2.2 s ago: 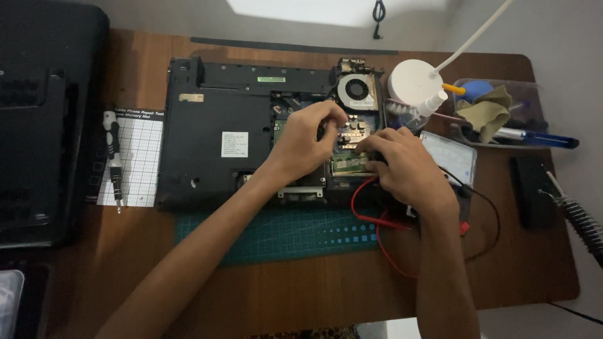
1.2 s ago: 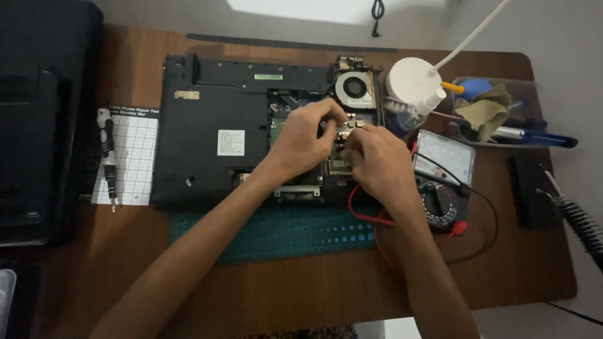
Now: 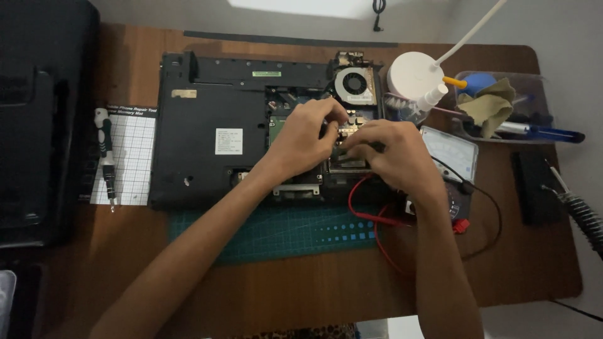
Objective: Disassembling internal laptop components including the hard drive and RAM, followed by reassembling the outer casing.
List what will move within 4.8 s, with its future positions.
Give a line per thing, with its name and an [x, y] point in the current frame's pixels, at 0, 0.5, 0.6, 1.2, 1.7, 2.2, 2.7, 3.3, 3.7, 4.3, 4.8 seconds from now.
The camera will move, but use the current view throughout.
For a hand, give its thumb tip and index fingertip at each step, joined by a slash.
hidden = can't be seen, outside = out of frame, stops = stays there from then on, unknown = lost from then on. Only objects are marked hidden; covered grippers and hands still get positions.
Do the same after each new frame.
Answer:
left hand: [336, 125]/[345, 125] [337, 125]/[345, 124] [336, 126]/[345, 125] [323, 141]/[330, 150] [324, 144]/[331, 154] [321, 139]/[331, 146] [317, 140]/[340, 146] [320, 140]/[335, 147] [320, 140]/[336, 145] [320, 139]/[332, 149] [318, 134]/[334, 143]

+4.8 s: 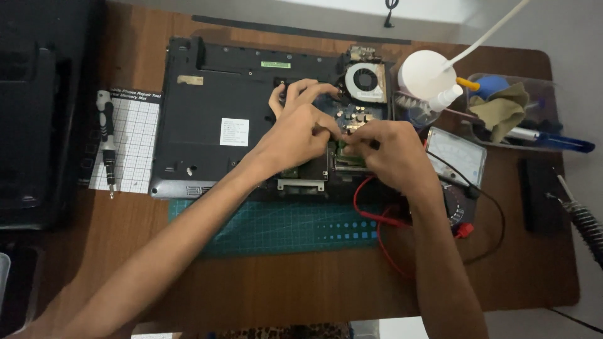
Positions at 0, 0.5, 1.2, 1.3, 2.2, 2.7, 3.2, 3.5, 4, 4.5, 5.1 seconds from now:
green RAM module: [350, 154] [345, 153] [346, 153] [343, 155] [352, 155] [355, 156] [352, 158] [361, 154] stops
left hand: [326, 131]/[342, 141] [315, 117]/[334, 139] [317, 129]/[326, 149] [317, 128]/[326, 148] [313, 130]/[329, 148] [318, 125]/[318, 145] [320, 129]/[330, 146] [334, 163]/[345, 147] [346, 164]/[340, 154] [342, 161]/[342, 159] [348, 156]/[351, 153]
right hand: [351, 149]/[344, 144] [346, 161]/[339, 146] [344, 161]/[342, 149] [346, 167]/[338, 155] [346, 166]/[350, 140] [345, 163]/[345, 148] [346, 162]/[348, 143] [355, 161]/[382, 148] [378, 145]/[383, 150] [380, 159]/[380, 153] [374, 158]/[382, 150]

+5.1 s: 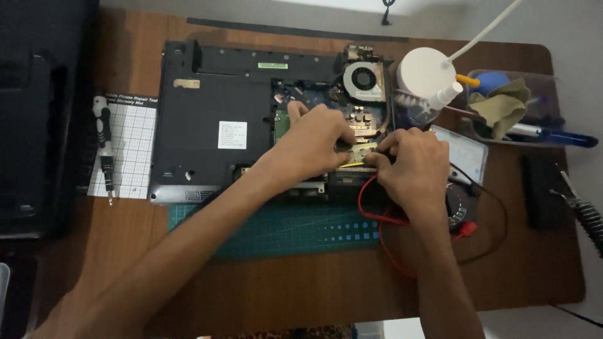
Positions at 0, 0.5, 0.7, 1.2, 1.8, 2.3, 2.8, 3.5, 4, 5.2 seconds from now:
left hand: [346, 155]/[350, 152] [345, 139]/[345, 139] [343, 137]/[345, 141] [345, 163]/[344, 156] [338, 158]/[354, 145] [339, 146]/[341, 144] [345, 148]/[341, 149] [342, 145]/[339, 149] [339, 140]/[326, 150] [350, 162]/[352, 160]
right hand: [373, 156]/[381, 148] [355, 164]/[359, 145] [354, 162]/[358, 146] [357, 157]/[363, 152] [361, 172]/[370, 153] [357, 148]/[349, 140] [360, 161]/[351, 145] [353, 167]/[348, 151] [375, 156]/[377, 144] [375, 167]/[380, 165]

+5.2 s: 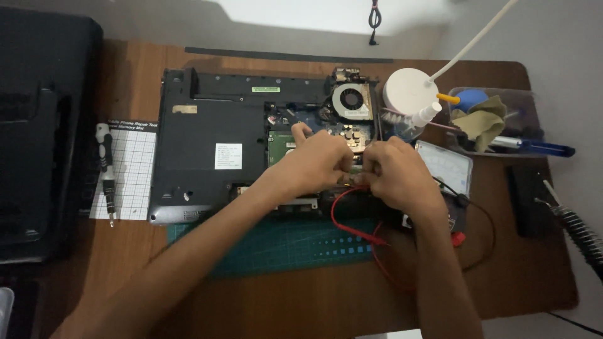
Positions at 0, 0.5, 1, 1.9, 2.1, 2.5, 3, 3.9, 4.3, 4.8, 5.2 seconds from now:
black laptop bottom cover panel: [24, 163] [24, 163] [24, 163] [24, 163] [24, 163] [24, 163] [24, 163] [6, 174] [19, 171] [38, 168] [49, 164]
left hand: [342, 178]/[344, 176] [342, 171]/[341, 154] [335, 164]/[336, 160] [329, 165]/[330, 139] [330, 168]/[332, 142] [329, 169]/[331, 143] [326, 168]/[327, 140] [105, 135]/[51, 114] [90, 152]/[30, 113] [65, 168]/outside [78, 183]/[24, 153]
right hand: [367, 182]/[371, 181] [363, 179]/[358, 165] [368, 165]/[364, 158] [333, 155]/[326, 138] [332, 158]/[326, 140] [330, 161]/[325, 143] [327, 162]/[323, 141] [212, 159]/[200, 143] [173, 161]/[159, 142] [96, 169]/[33, 127] [34, 139]/[81, 116]

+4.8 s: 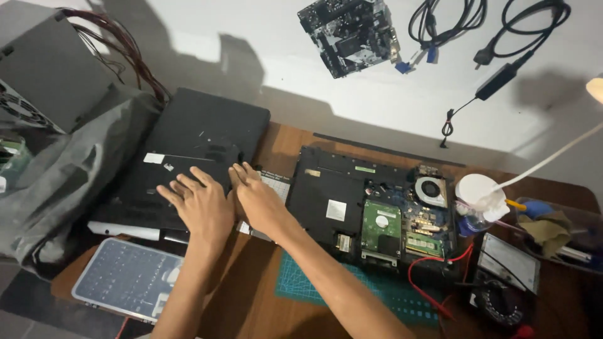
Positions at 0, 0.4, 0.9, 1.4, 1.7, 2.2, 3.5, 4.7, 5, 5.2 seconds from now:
black laptop bottom cover panel: [168, 189] [174, 188] [189, 191] [303, 174] [375, 186] [384, 213] [395, 216] stops
red multimeter probe with lead: [433, 302] [433, 302] [433, 302] [433, 302] [433, 302] [433, 302] outside outside stops
left hand: [229, 196]/[191, 169] [230, 207]/[210, 181] [248, 203]/[234, 181] [334, 238]/[316, 182] [369, 244]/[350, 183] [382, 270]/[361, 211] [399, 276]/[404, 230] [407, 276]/[414, 244] [408, 272]/[407, 230] [409, 274]/[403, 226]
right hand: [252, 200]/[233, 168] [230, 175]/[248, 166] [247, 178]/[260, 174] [356, 160]/[363, 157] [432, 179]/[434, 175] [436, 207]/[440, 204] [459, 250]/[465, 251] [452, 245]/[462, 254] [416, 236]/[439, 210] [406, 226]/[422, 203]

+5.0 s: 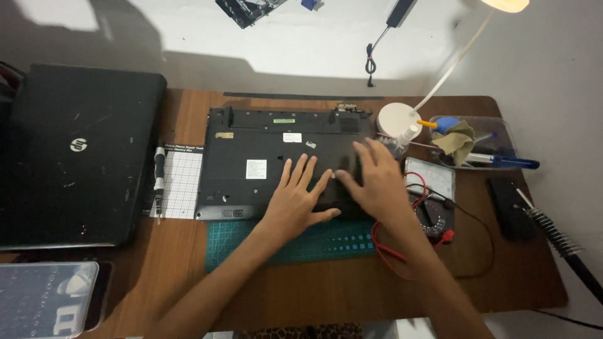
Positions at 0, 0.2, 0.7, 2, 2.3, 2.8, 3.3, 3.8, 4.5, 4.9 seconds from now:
left hand: [337, 212]/[330, 172] [337, 214]/[324, 169] [325, 190]/[301, 145] [316, 172]/[278, 144] [305, 165]/[279, 141] [307, 183]/[303, 155] [301, 183]/[284, 149] [298, 184]/[289, 150] [300, 185]/[283, 150] [297, 179]/[286, 157]
right hand: [337, 175]/[354, 144] [327, 167]/[341, 141] [311, 158]/[336, 123] [334, 153]/[337, 134] [334, 154]/[338, 137] [307, 162]/[322, 140] [303, 165]/[310, 139] [302, 166]/[304, 143] [302, 170]/[303, 140] [301, 168]/[305, 134]

